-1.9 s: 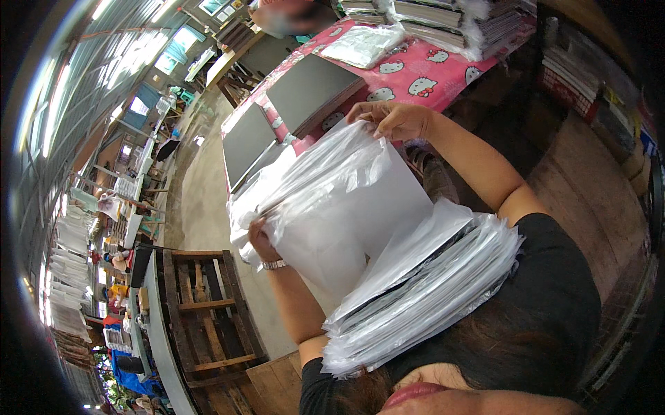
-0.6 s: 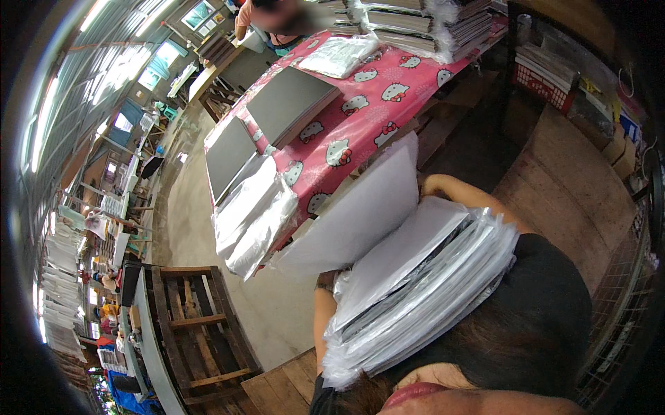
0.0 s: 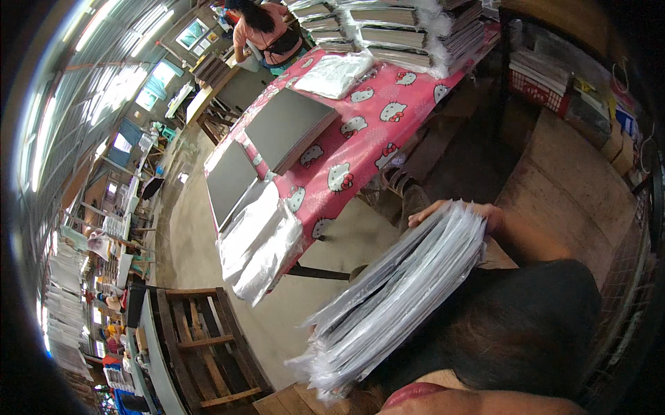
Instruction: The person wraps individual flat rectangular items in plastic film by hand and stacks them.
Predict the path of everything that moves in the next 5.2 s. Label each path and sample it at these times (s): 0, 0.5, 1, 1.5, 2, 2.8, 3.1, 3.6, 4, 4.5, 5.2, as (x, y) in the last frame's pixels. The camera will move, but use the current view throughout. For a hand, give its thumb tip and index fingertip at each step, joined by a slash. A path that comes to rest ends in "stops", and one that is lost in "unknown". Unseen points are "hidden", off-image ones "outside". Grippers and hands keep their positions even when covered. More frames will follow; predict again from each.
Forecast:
thick stack of plastic-wrapped boards: (393, 296) (345, 246) (255, 92) (271, 94) (275, 95) outside outside outside outside outside outside
bunch of clear plastic bags: hidden (359, 320) (269, 225) (304, 216) (306, 226) (406, 56) (428, 62) (398, 67) (410, 69) (411, 53) (358, 298)
left hand: (355, 324)/(343, 311) (332, 296)/(313, 282) (208, 138)/(209, 147) (292, 172)/(281, 159) (290, 171)/(276, 160) outside outside outside outside/(372, 2) outside (334, 285)/(326, 296)
right hand: (456, 217)/(418, 219) (387, 239)/(383, 184) (276, 58)/(286, 21) (367, 149)/(357, 106) (345, 132)/(354, 102) outside outside outside outside outside (330, 92)/(330, 101)

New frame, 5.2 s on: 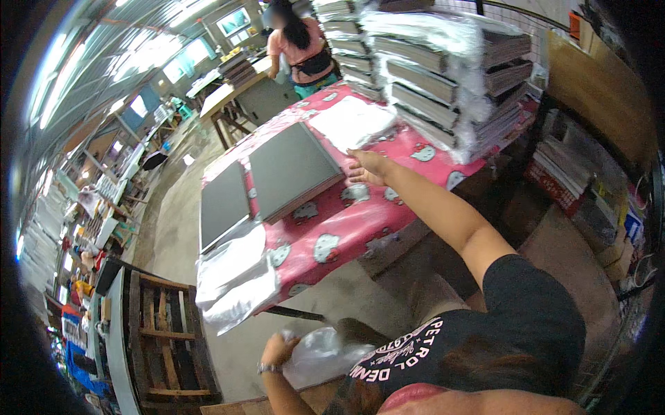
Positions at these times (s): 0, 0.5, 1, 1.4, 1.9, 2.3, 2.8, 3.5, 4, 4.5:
bunch of clear plastic bags: (320, 355) (297, 376) (319, 360) (325, 351) (300, 355) (310, 339) (321, 323) (316, 325) (327, 330) (338, 347)
stack of black-and-white boards: (294, 166) (288, 182) (330, 268) (332, 277) (321, 275) (311, 265) stops
left hand: (300, 339)/(290, 344) (286, 346)/(288, 349) (315, 330)/(315, 325) (329, 328)/(319, 323) (286, 323)/(282, 321) (293, 330)/(280, 305) (303, 307)/(289, 288) (296, 306)/(283, 311) (301, 320)/(296, 320) (305, 360)/(309, 359)
right hand: (345, 149)/(343, 155) (319, 183)/(321, 189) (400, 306)/(401, 278) (391, 313)/(400, 293) (378, 286)/(383, 261) (311, 307)/(305, 299) (322, 284)/(320, 279) (316, 279)/(310, 275) (313, 282)/(309, 281) (348, 314)/(348, 316)

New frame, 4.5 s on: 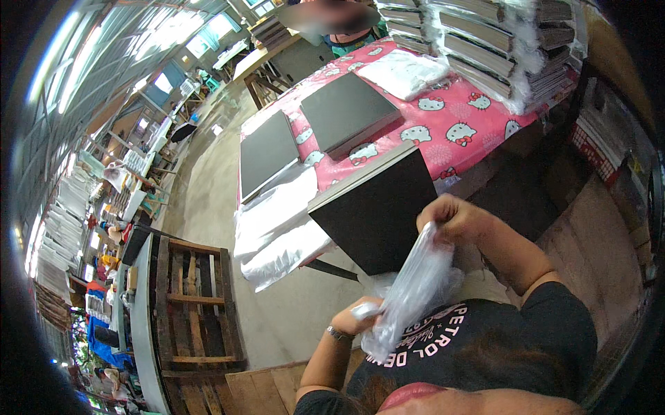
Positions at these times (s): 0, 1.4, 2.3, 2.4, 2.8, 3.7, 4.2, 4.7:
bunch of clear plastic bags: (408, 293) (383, 267) (370, 309) (348, 330) (398, 305) (372, 312) (362, 310) (357, 290)
thin stack of plastic-wrapped boards: hidden hidden (425, 273) (423, 288) (432, 315) (439, 318) (427, 312) (425, 321)
left hand: (367, 312)/(369, 311) (329, 276)/(335, 271) (324, 296)/(324, 301) (340, 307)/(341, 310) (364, 315)/(370, 314) (350, 312)/(353, 302) (370, 310)/(370, 310) (367, 291)/(364, 291)
right hand: (426, 250)/(425, 254) (455, 211)/(437, 198) (468, 231)/(454, 219) (479, 247)/(465, 235) (465, 252)/(465, 271) (466, 259)/(465, 276) (481, 271)/(474, 268) (464, 258)/(459, 253)

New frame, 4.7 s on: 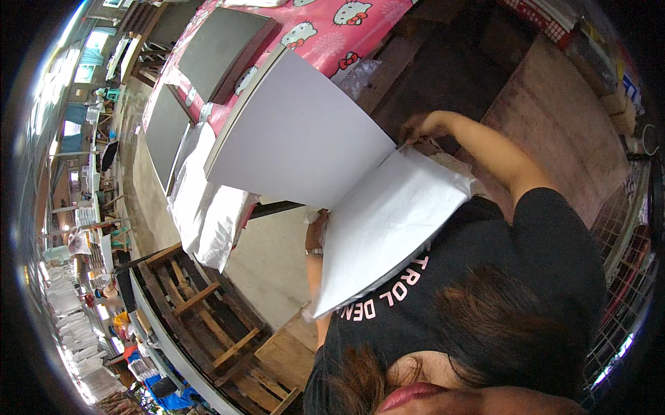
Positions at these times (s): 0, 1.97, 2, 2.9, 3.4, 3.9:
bunch of clear plastic bags: (314, 218) (309, 217) (312, 204) (297, 198) (283, 206) (305, 223)
left hand: (324, 215)/(322, 215) (246, 266)/(260, 241) (257, 262)/(272, 240) (233, 243)/(239, 220) (247, 220)/(234, 207) (321, 223)/(324, 222)
right hand: (410, 145)/(403, 142) (318, 135)/(329, 149) (309, 99)/(318, 125) (332, 93)/(311, 85) (344, 94)/(323, 80) (399, 138)/(393, 137)

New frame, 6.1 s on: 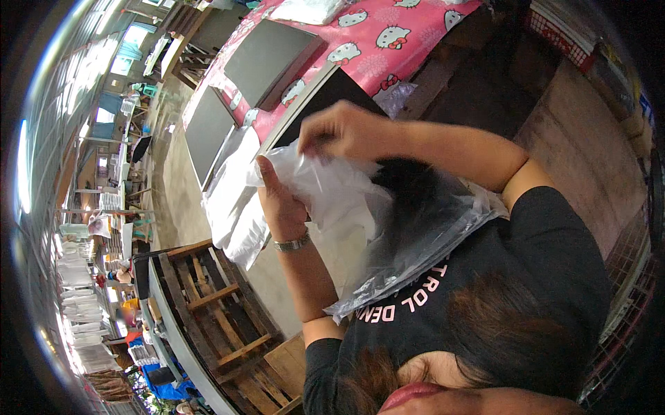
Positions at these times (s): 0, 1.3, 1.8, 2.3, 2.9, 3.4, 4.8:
bunch of clear plastic bags: (330, 197) (335, 201) (345, 191) (372, 240) (360, 199) (335, 220) (345, 225)
left hand: (263, 158)/(284, 148) (282, 178)/(278, 167) (310, 167)/(289, 161) (269, 262)/(276, 244) (293, 260)/(303, 243) (292, 260)/(304, 240) (354, 232)/(355, 231)
right hand: (316, 152)/(308, 149) (291, 145)/(276, 130) (296, 144)/(299, 138) (410, 219)/(399, 226) (355, 96)/(347, 105) (380, 153)/(374, 159) (435, 163)/(431, 162)

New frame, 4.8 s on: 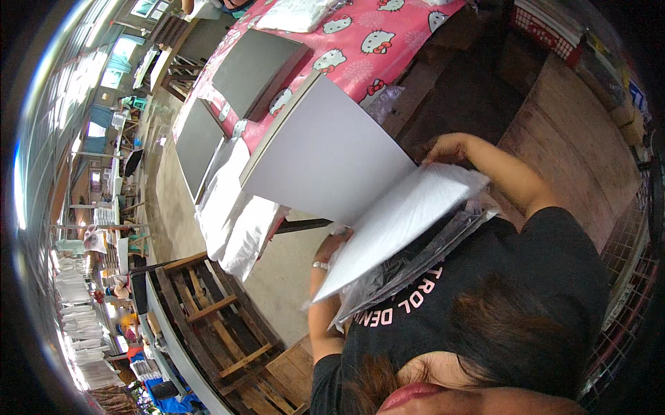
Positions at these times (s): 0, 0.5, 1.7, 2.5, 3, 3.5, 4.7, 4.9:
bunch of clear plastic bags: (338, 232) (281, 241) (310, 212) (320, 190) (320, 196) (327, 204) (313, 191) (312, 210)
left hand: (347, 238)/(348, 237) (276, 251)/(256, 234) (262, 185)/(258, 172) (264, 174)/(261, 167) (261, 170)/(257, 164) (242, 231)/(261, 207) (252, 205)/(246, 194) (266, 235)/(263, 227)
right hand: (425, 165)/(420, 165) (317, 210)/(299, 185) (271, 160)/(280, 152) (260, 129)/(280, 127) (259, 131)/(271, 127) (310, 102)/(309, 125) (356, 100)/(325, 83) (371, 123)/(349, 109)

